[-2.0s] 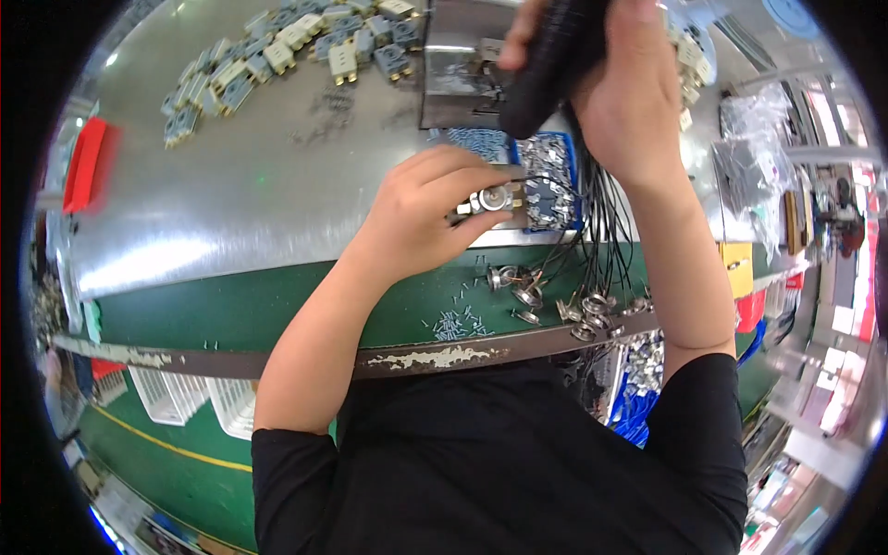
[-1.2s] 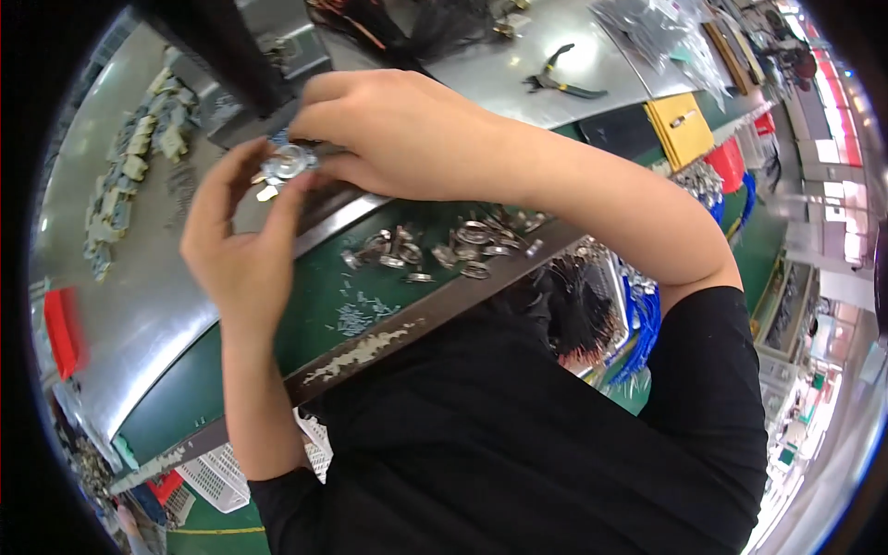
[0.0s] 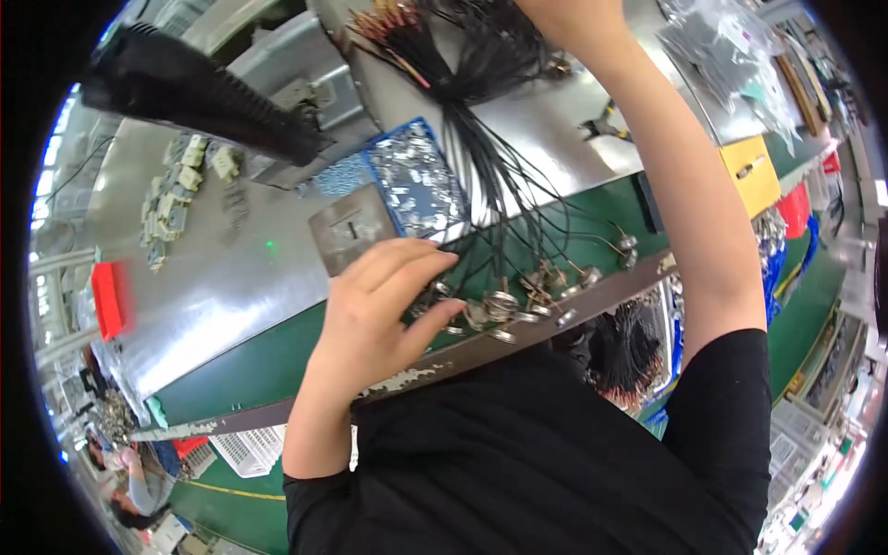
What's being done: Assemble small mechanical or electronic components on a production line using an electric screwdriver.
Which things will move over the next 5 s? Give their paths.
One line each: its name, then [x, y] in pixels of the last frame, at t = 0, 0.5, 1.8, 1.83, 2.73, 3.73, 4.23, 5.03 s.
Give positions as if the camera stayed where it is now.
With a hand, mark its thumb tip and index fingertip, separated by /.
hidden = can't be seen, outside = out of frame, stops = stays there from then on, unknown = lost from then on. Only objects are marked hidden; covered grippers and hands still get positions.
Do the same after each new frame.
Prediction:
metal sensor disc with black lead: hidden hidden hidden hidden [579, 242] [312, 330] [272, 238] [321, 268]
left hand: [451, 304]/[445, 261] [462, 313]/[454, 272] [491, 319]/[495, 276] [510, 310]/[518, 264] [552, 319]/[541, 270] [347, 355]/[324, 328] [285, 241]/[289, 208] [335, 286]/[330, 236]
right hand: outside [483, 142]/[509, 141] [487, 99]/[505, 101] [486, 98]/[501, 100] [584, 121]/[590, 143] [342, 247]/[326, 223] [315, 248]/[310, 239] [323, 286]/[348, 259]

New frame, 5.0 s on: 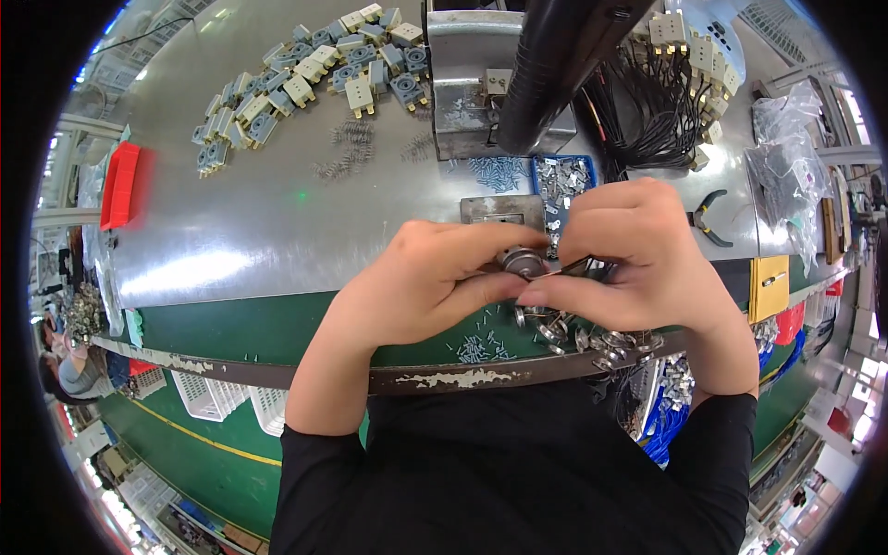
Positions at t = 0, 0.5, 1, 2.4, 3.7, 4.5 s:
metal sensor disc with black lead: [523, 261] [529, 300] [495, 243] hidden [655, 227] [674, 231]
grey and cream switch housing: hidden hidden [181, 167] [262, 143] [486, 217] [506, 227]
left hand: [515, 281]/[533, 234] [533, 323]/[539, 304] [479, 234]/[511, 224] [274, 156]/[259, 140] [496, 231]/[502, 193] [451, 212]/[458, 182]
right hand: [537, 281]/[576, 268] [533, 319]/[573, 283] [549, 250]/[507, 219] [584, 227]/[583, 217] [603, 217]/[607, 196] [603, 208]/[599, 195]

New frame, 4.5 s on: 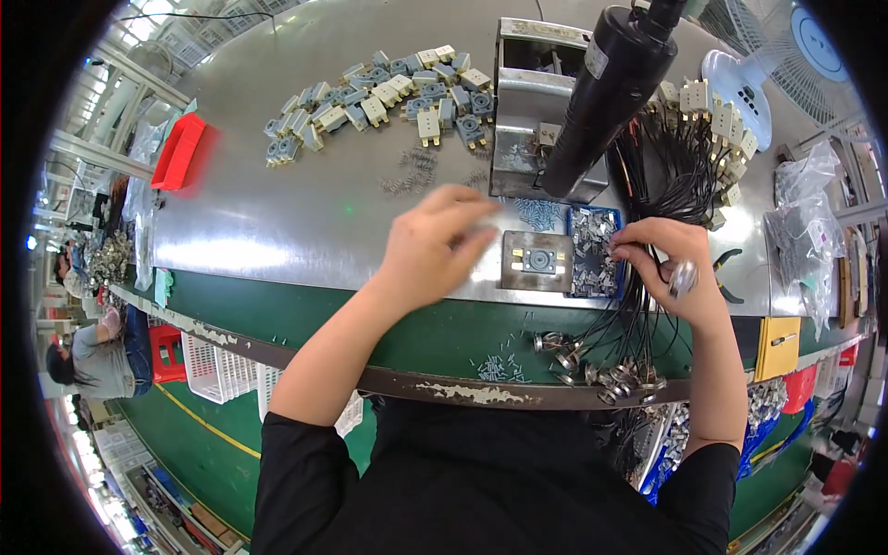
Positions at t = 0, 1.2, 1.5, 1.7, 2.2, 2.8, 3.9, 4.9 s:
metal sensor disc with black lead: [681, 277] [598, 284] [628, 280] [618, 279] [614, 281] [538, 237] [503, 204] [634, 217]
small coil spring: hidden [387, 332] [387, 332] [387, 332] [359, 276] hidden hidden hidden
left hand: [493, 242]/[503, 217] [378, 197]/[376, 181] [365, 326]/[357, 311] [394, 342]/[380, 326] [346, 267]/[366, 266] [514, 245]/[525, 261] [385, 188]/[408, 189] [539, 269]/[543, 250]
right hand: [623, 254]/[620, 241] [619, 300]/[612, 290] [635, 293]/[626, 290] [627, 296]/[619, 291] [620, 298]/[617, 296] [535, 274]/[544, 247] [507, 232]/[523, 216] [660, 239]/[633, 235]

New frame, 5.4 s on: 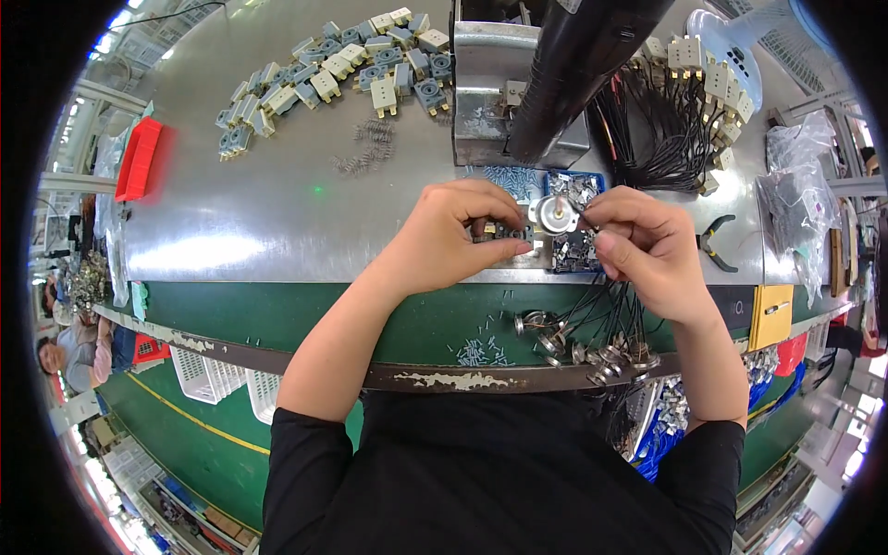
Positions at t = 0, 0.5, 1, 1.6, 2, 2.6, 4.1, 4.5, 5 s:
black electric screwdriver: [576, 62] [576, 62] [576, 62] [576, 62] [576, 62] [576, 62] [595, 46] [650, 15] [633, 4]
metal sensor disc with black lead: [555, 214] [518, 226] [518, 237] [517, 239] [519, 236] [514, 232] [516, 235] stops
right hand: [597, 238]/[585, 221] [559, 229]/[549, 224] [559, 246]/[547, 227] [574, 242]/[544, 216] [567, 217]/[553, 200] [555, 229]/[548, 219] [622, 94]/[558, 5] [734, 5]/outside outside

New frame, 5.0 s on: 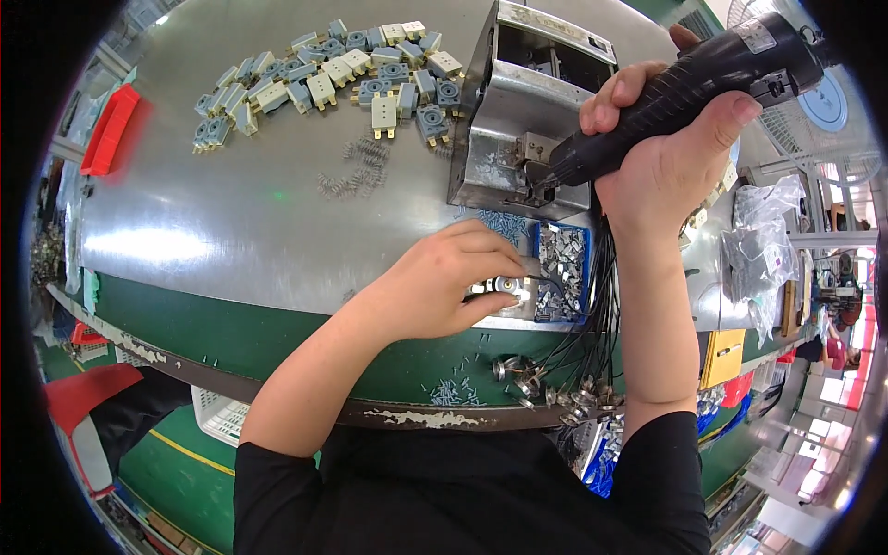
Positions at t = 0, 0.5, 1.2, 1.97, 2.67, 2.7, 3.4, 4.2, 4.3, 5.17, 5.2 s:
black electric screwdriver: [687, 97] [684, 94] [683, 211] [665, 265] [709, 126] [704, 121] [685, 96] [634, 188] [632, 192] [628, 233] [630, 225]
right hand: [768, 126]/[652, 25] [763, 121]/[650, 40] [771, 287]/[630, 103] [717, 390]/[624, 197] [799, 184]/[692, 46] [794, 173]/[689, 45] [755, 137]/[645, 37] [699, 276]/[571, 90] [705, 276]/[577, 88] [704, 336]/[548, 127] [700, 325]/[539, 118]

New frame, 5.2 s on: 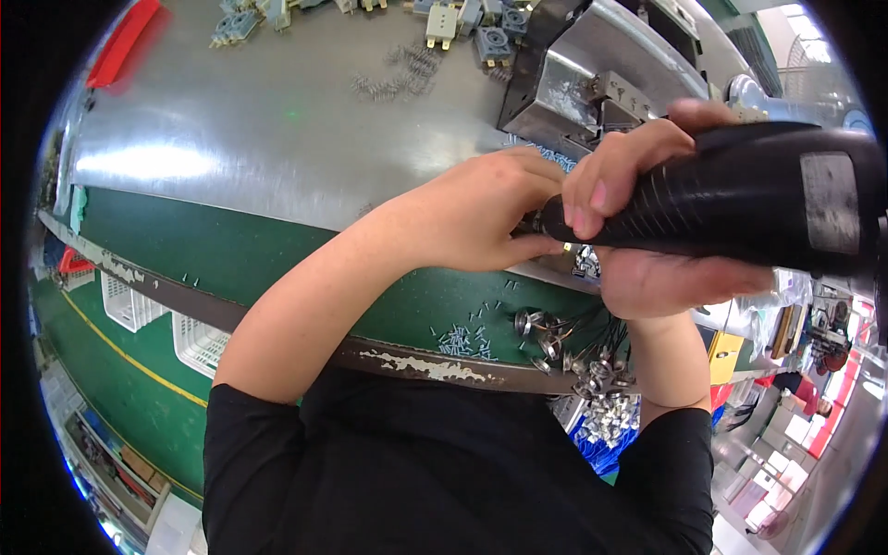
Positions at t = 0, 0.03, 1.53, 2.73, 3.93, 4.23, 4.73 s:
black electric screwdriver: [728, 194] [734, 186] [766, 116] stops
grey and cream switch housing: [531, 226] [533, 225] [555, 252] hidden hidden hidden hidden
metal sensor disc with black lead: hidden hidden hidden hidden [649, 345] [656, 344] [576, 302]
left hand: [555, 250]/[560, 214] [555, 251]/[560, 214] [559, 270]/[587, 242] [559, 386]/[578, 371] [621, 359]/[649, 327] [613, 366]/[658, 340] [571, 278]/[570, 273]
right hand: [804, 316]/[665, 61] [810, 301]/[655, 51] [573, 277]/[596, 235] [713, 264]/[711, 267] [671, 334]/[677, 314] [699, 327]/[697, 292] [626, 316]/[638, 291]

